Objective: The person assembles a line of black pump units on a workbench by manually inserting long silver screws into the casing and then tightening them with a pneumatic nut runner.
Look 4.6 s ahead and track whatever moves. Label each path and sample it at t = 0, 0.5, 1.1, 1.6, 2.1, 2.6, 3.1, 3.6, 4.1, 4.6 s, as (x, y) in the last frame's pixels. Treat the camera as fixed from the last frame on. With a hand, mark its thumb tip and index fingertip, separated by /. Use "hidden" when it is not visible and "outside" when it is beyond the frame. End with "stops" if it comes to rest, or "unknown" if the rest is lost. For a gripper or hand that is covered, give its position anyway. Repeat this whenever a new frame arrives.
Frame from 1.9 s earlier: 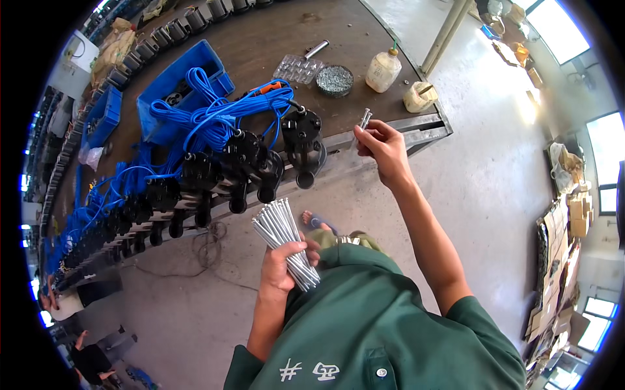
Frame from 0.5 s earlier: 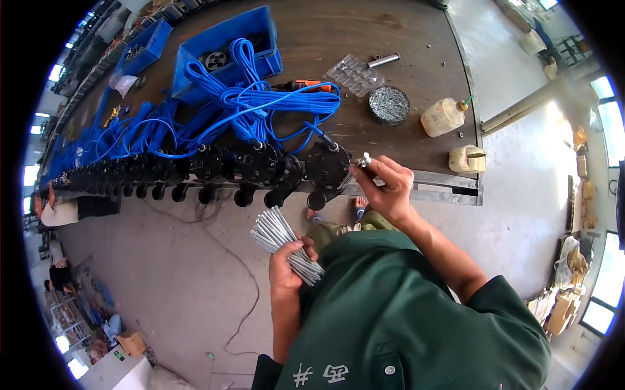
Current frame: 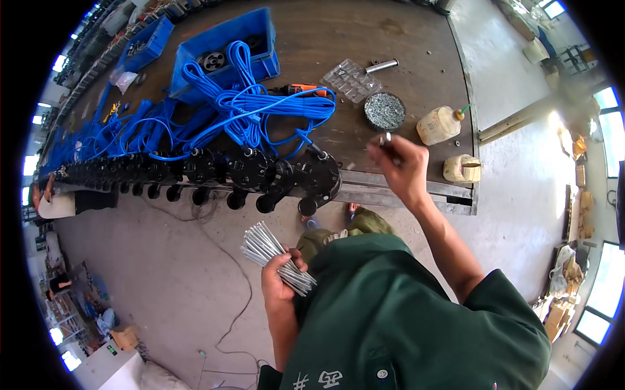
bundle of long silver screws: (277, 258) (293, 245) (315, 248) (301, 272) (303, 256) (297, 265) (293, 282) (284, 268) (273, 262) (263, 263)
few long silver screws: (383, 142) (353, 158) (337, 227) (321, 114) (330, 108) (322, 99) (315, 122) (325, 123) (330, 132) (303, 158)
left hand: (288, 255)/(287, 247) (308, 249)/(310, 230) (331, 254)/(329, 229) (312, 272)/(310, 260) (314, 251)/(314, 241) (306, 258)/(309, 248) (302, 280)/(298, 269) (292, 266)/(290, 255) (282, 260)/(280, 247) (271, 261)/(270, 247)
right hand: (370, 151)/(371, 147) (348, 166)/(347, 157) (334, 210)/(339, 213) (325, 110)/(326, 108) (323, 111)/(324, 108) (318, 102)/(321, 102) (315, 119)/(313, 121) (327, 123)/(323, 122) (341, 132)/(328, 125) (311, 150)/(310, 142)

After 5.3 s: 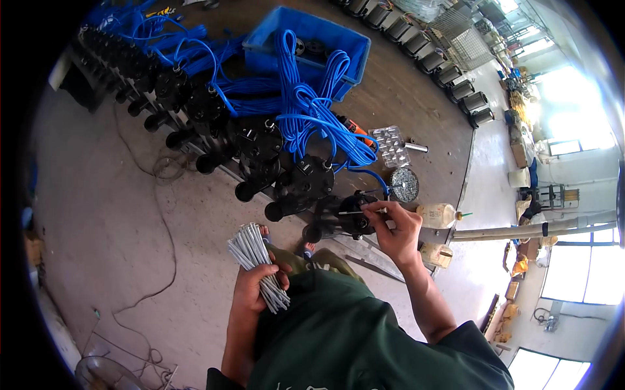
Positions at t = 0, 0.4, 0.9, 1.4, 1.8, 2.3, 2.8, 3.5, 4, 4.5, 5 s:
bundle of long silver screws: (259, 266) (264, 269) (275, 276) (282, 277) (291, 276) (303, 279) (253, 240) (238, 222) (239, 219) (240, 220) (245, 205)
long silver screw: hidden hidden hidden hidden hidden (321, 261) (282, 235) (343, 210) hidden hidden hidden
long silver screw: hidden hidden hidden hidden hidden hidden hidden (262, 222) (267, 222) (380, 198) (347, 182)
left hand: (271, 269)/(272, 255) (277, 270)/(277, 255) (289, 276)/(288, 261) (297, 277)/(296, 262) (308, 276)/(306, 260) (322, 284)/(319, 258) (269, 250)/(279, 231) (248, 233)/(260, 211) (251, 232)/(262, 222) (254, 229)/(260, 221) (265, 208)/(268, 204)
right hand: (367, 213)/(369, 205) (391, 195)/(397, 178) (386, 180)/(373, 170) (386, 191)/(379, 175) (394, 194)/(394, 182) (322, 260)/(321, 255) (282, 230)/(284, 232) (354, 210)/(353, 212) (299, 220)/(322, 209) (391, 195)/(383, 197) (344, 182)/(352, 181)

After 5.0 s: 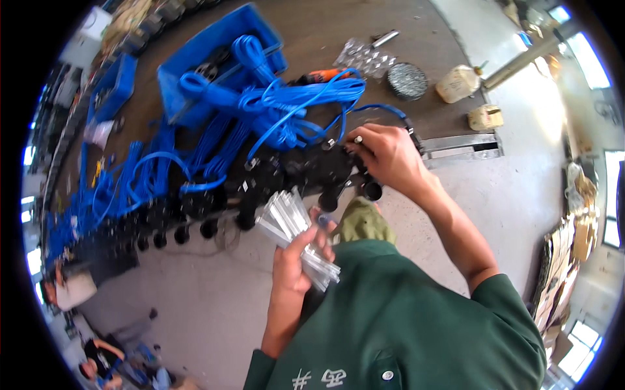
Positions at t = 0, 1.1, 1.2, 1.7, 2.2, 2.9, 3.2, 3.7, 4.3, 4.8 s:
bundle of long silver screws: (298, 239) (298, 255) (297, 256) (293, 261) (291, 257) (281, 251) (271, 235) (261, 189) (283, 167) (255, 232)
long silver screw: hidden (360, 183) (349, 168) (330, 167) (331, 167) (328, 173) (324, 168) (316, 148) (346, 122) (377, 96)
left hand: (313, 228)/(314, 219) (304, 243)/(311, 231) (302, 244)/(309, 232) (299, 253)/(301, 242) (297, 248)/(302, 241) (296, 243)/(294, 238) (293, 226)/(285, 217) (294, 174)/(289, 169) (316, 160)/(311, 155) (273, 222)/(268, 214)
right hand: (354, 145)/(359, 137) (341, 197)/(343, 189) (327, 182)/(330, 175) (316, 181)/(319, 174) (318, 181)/(318, 176) (320, 184)/(317, 181) (314, 179)/(317, 176) (317, 177)/(315, 173) (313, 180)/(306, 175) (348, 112)/(349, 109)

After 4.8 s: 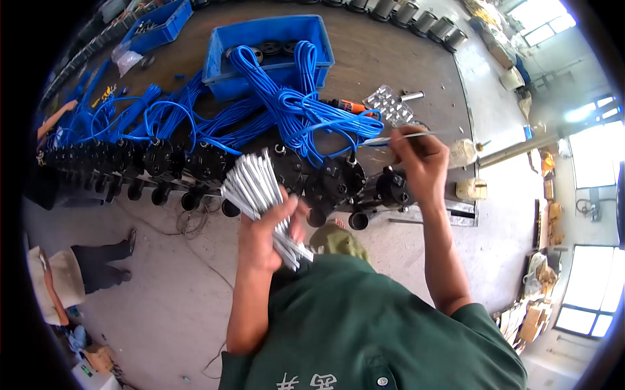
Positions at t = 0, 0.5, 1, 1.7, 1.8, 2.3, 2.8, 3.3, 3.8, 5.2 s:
bundle of long silver screws: (266, 208) (272, 252) (274, 248) (274, 249) (270, 249) (264, 250) (273, 245) (278, 258) (264, 262) (257, 267)
long silver screw: (410, 136) (353, 137) (352, 142) (341, 131) (340, 137) hidden hidden hidden hidden hidden
long silver screw: hidden hidden hidden hidden hidden hidden hidden (314, 242) (349, 183) (325, 185)
left hand: (289, 203)/(283, 197) (290, 247)/(284, 236) (292, 243)/(288, 241) (287, 247)/(284, 239) (283, 246)/(281, 239) (271, 242)/(272, 235) (292, 246)/(296, 234) (291, 256)/(297, 241) (280, 257)/(282, 250) (273, 262)/(276, 256)
right hand: (384, 139)/(383, 138) (346, 143)/(343, 143) (351, 150)/(333, 138) (337, 123)/(333, 149) (334, 121)/(327, 150) (333, 137)/(319, 143) (331, 149)/(336, 140) (316, 223)/(315, 226) (375, 144)/(370, 168) (352, 157)/(357, 182)

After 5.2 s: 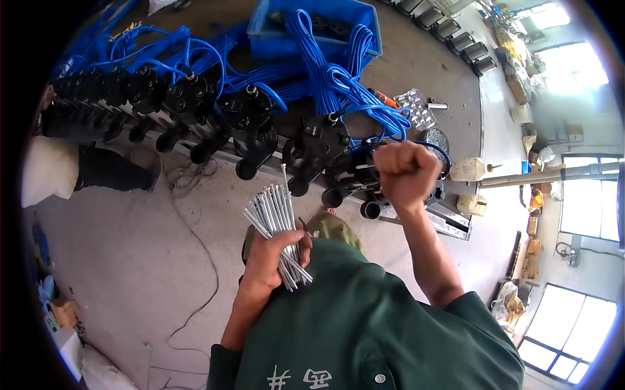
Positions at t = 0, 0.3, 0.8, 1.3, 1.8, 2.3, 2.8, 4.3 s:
long silver screw: (287, 193) (286, 195) (284, 189) (306, 187) (316, 195) (367, 151) hidden hidden
left hand: (299, 234)/(300, 228) (297, 236)/(298, 228) (298, 230)/(301, 225) (308, 234)/(314, 217) (308, 242)/(312, 224) (292, 228)/(296, 219) (299, 240)/(304, 223) (299, 240)/(303, 213)
right hand: (412, 146)/(406, 171) (402, 144)/(402, 167) (377, 157)/(372, 147) (312, 208)/(314, 208) (317, 204)/(314, 194) (370, 153)/(373, 151) (300, 230)/(307, 206) (301, 215)/(301, 190)

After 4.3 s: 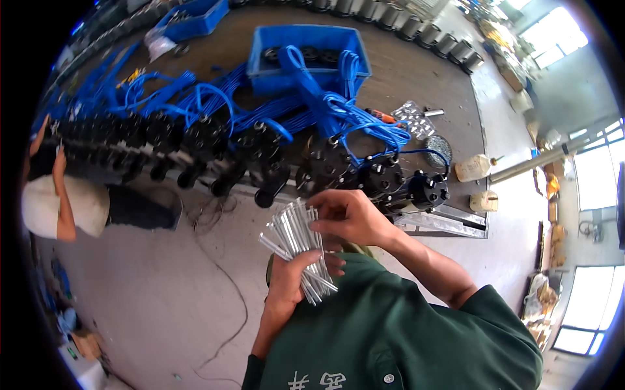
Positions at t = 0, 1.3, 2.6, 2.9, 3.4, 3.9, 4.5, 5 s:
bundle of long silver screws: (301, 251) (299, 240) (296, 242) (292, 245) (296, 253) (296, 237) (272, 212) (221, 193)
long silver screw: (316, 234) (361, 122) (349, 125) (380, 107) (325, 122) (307, 120) hidden hidden
long silver screw: hidden hidden hidden hidden hidden hidden (289, 190) (310, 100)
left hand: (315, 253)/(317, 229) (311, 238)/(308, 230) (308, 241)/(306, 233) (305, 244)/(303, 235) (310, 249)/(310, 234) (312, 232)/(314, 215) (289, 218)/(296, 204) (236, 200)/(241, 196)
right hand: (314, 229)/(311, 208) (370, 131)/(369, 120) (353, 127)/(352, 119) (384, 98)/(388, 91) (337, 109)/(338, 103) (309, 113)/(311, 105) (291, 187)/(296, 169) (326, 99)/(332, 92)

